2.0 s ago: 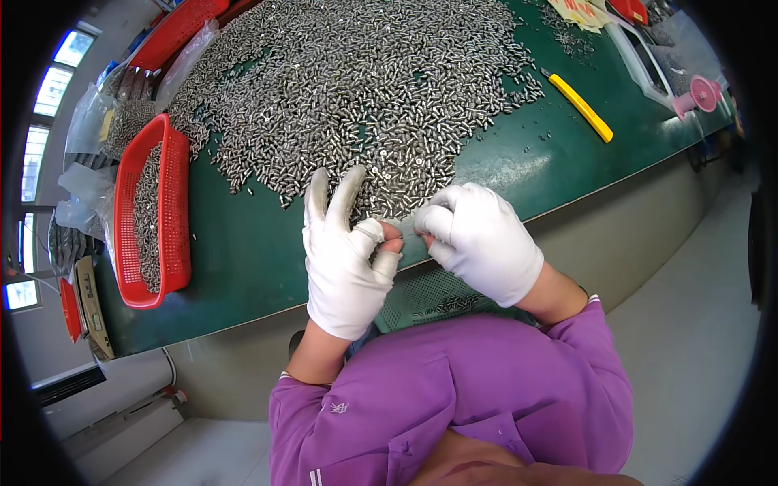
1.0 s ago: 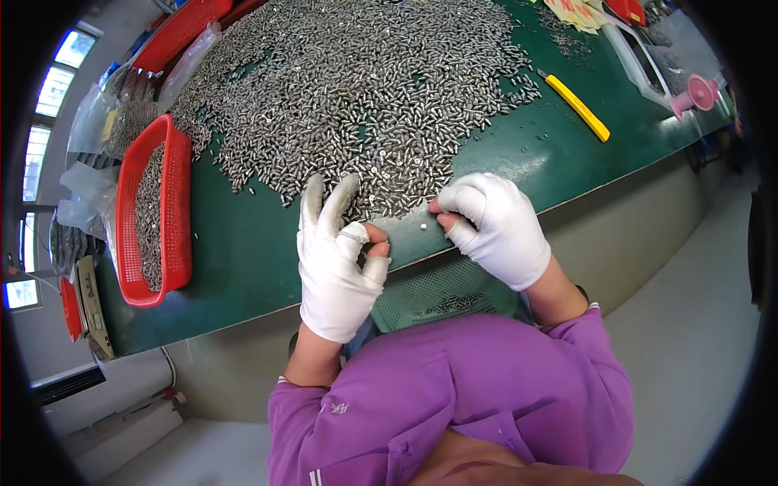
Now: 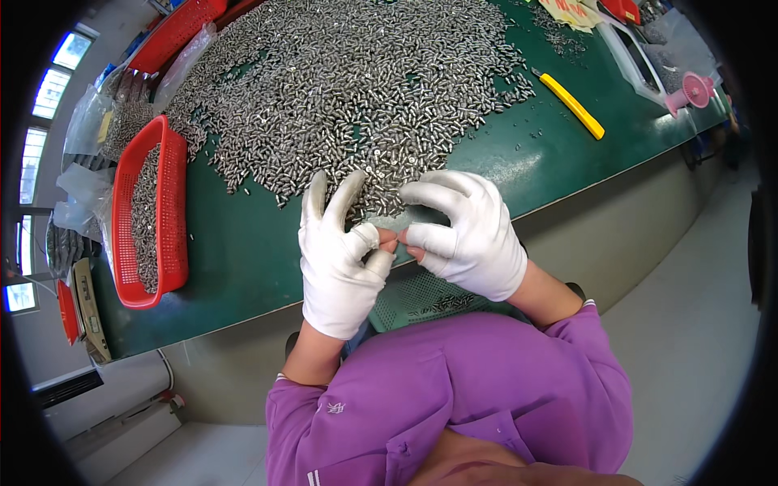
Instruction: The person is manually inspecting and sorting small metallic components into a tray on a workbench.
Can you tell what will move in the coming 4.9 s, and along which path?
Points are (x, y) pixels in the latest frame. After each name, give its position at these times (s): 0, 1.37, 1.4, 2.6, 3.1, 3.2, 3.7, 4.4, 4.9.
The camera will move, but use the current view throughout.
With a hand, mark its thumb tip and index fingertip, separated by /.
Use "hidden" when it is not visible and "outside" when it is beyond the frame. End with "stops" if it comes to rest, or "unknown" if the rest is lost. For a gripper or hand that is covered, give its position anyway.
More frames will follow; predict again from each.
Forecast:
left hand: (383, 243)/(377, 237) (369, 234)/(362, 224) (374, 234)/(366, 224) (381, 241)/(371, 229) (376, 247)/(373, 235) (380, 252)/(376, 243) (345, 237)/(340, 227) (385, 233)/(375, 228) (391, 235)/(375, 228)
right hand: (415, 247)/(415, 237) (416, 220)/(424, 211) (415, 222)/(424, 213) (404, 236)/(413, 226) (410, 238)/(414, 231) (415, 239)/(416, 235) (427, 207)/(428, 197) (412, 233)/(420, 225) (413, 222)/(415, 211)

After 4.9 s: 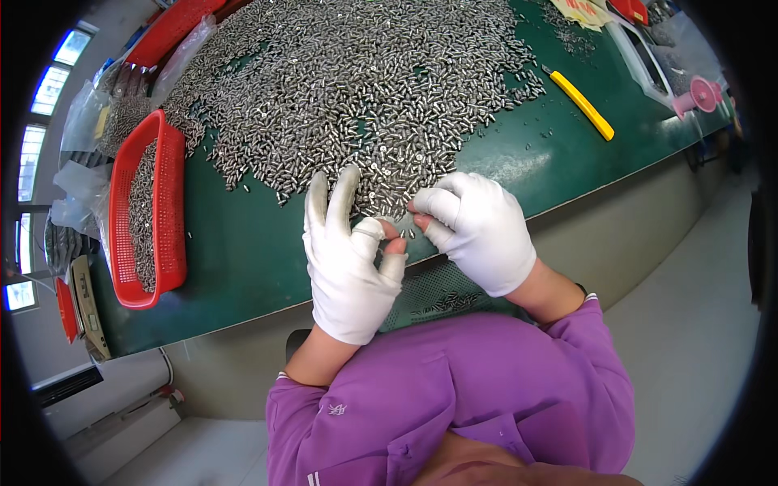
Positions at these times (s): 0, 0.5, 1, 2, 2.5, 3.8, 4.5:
left hand: (396, 234)/(381, 228) (397, 238)/(387, 229) (394, 238)/(383, 230) (388, 244)/(378, 232) stops
right hand: (419, 221)/(421, 210) (434, 235)/(424, 228) (424, 241)/(433, 225) (413, 245)/(418, 233) (420, 252)/(418, 231) (420, 238)/(417, 230) (408, 242)/(417, 232)

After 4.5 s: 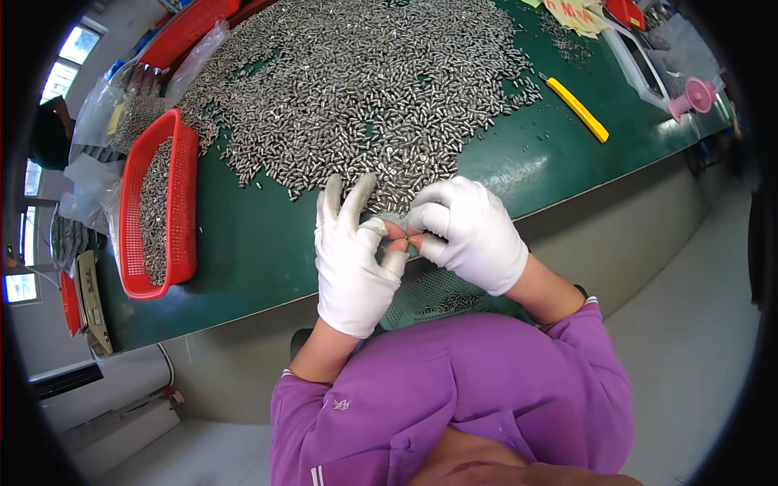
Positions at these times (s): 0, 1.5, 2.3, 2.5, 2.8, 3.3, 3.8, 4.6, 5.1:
yellow utility knife: (577, 108) (577, 108) (570, 106) (599, 99) (426, 248) (376, 253) stops
small metal pin: hidden (402, 236) (329, 249) (339, 243) stops
left hand: (397, 242)/(389, 233) (389, 237)/(384, 231) (316, 254)/(314, 251) (325, 249)/(322, 245) (328, 251)/(321, 248) (329, 252)/(320, 252) stops
right hand: (411, 238)/(420, 229) (430, 226)/(428, 217) (578, 121)/(589, 111) (606, 119)/(612, 114) (453, 268)/(442, 216) (418, 283)/(386, 254) stops

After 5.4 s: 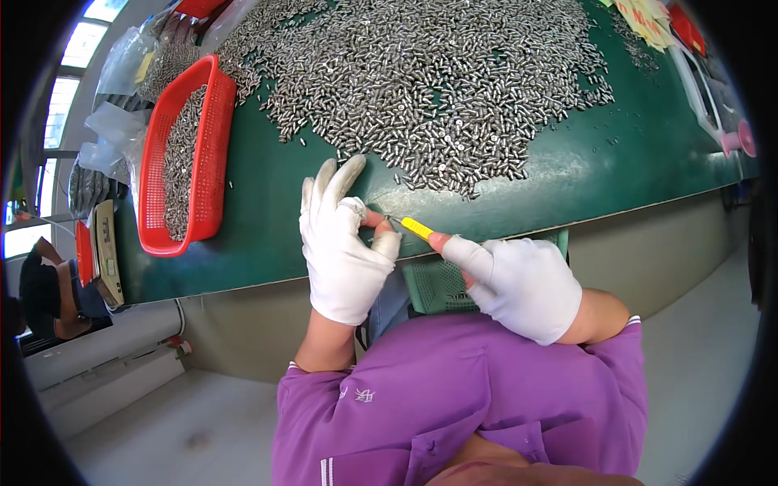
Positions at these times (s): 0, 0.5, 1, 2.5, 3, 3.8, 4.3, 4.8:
yellow utility knife: (423, 232) (642, 97) (636, 114) stops
small metal pin: (387, 217) (383, 214) (450, 209) (448, 214) hidden hidden hidden hidden
left hand: (378, 225)/(366, 227) (377, 220)/(371, 217) (431, 212)/(428, 205) (431, 217)/(428, 206) (440, 211)/(435, 199) (439, 211)/(436, 199) (446, 212)/(438, 202) (444, 215)/(438, 203)
right hand: (473, 269)/(439, 234) (644, 147)/(646, 106) (523, 186)/(527, 178) (475, 219)/(478, 212) (482, 205)/(474, 196) (483, 215)/(472, 206) (472, 212)/(468, 196) (465, 214)/(471, 206)

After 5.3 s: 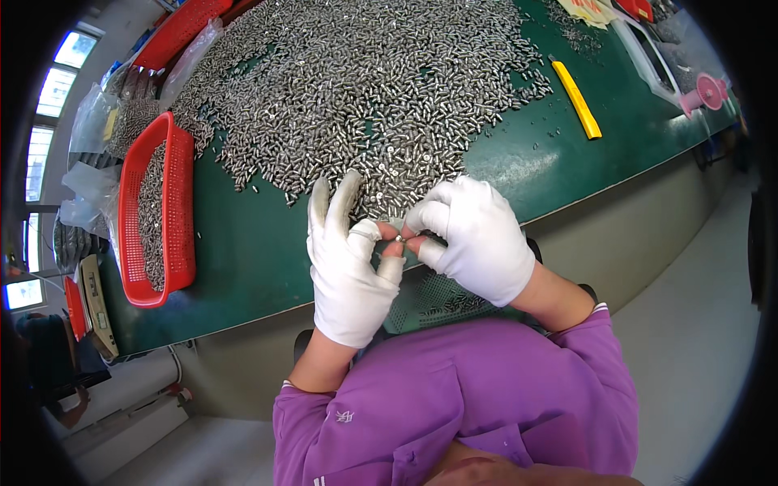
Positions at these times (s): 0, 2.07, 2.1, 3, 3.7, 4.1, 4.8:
small bunch of metal pins: hidden (406, 226) (406, 226) (405, 236) (400, 242) (410, 254) hidden
left hand: (392, 242)/(385, 232) (397, 232)/(390, 221) (396, 232)/(390, 220) (390, 236)/(380, 226) (388, 244)/(382, 232) (393, 255)/(388, 249) (385, 230)/(375, 221)
right hand: (410, 242)/(415, 232) (415, 231)/(421, 218) (415, 231)/(420, 219) (418, 238)/(423, 229) (412, 242)/(413, 232) (429, 244)/(422, 236) (416, 228)/(407, 219)

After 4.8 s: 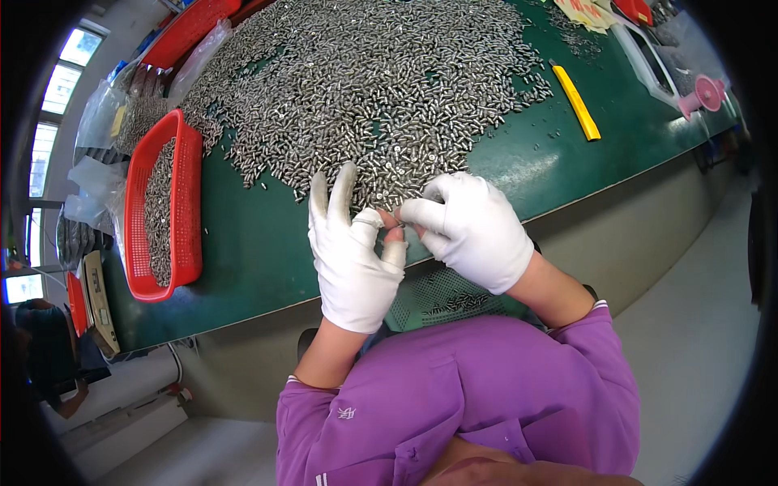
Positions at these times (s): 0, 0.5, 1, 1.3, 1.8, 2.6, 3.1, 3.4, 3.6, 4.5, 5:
left hand: (390, 229)/(381, 219) (392, 234)/(382, 225) (392, 233)/(384, 220) (393, 234)/(387, 222) (395, 238)/(389, 226) (399, 233)/(395, 210) (402, 224)/(397, 206) (404, 218)/(399, 204) (401, 224)/(395, 212) (396, 227)/(390, 215) (398, 231)/(390, 219)
right hand: (420, 226)/(412, 217) (414, 233)/(418, 224) (413, 229)/(415, 220) (414, 233)/(417, 221) (423, 234)/(423, 224) (433, 211)/(428, 197) (426, 216)/(428, 208) (427, 217)/(431, 208) (425, 224)/(428, 214) (424, 243)/(423, 231) (424, 229)/(433, 218)

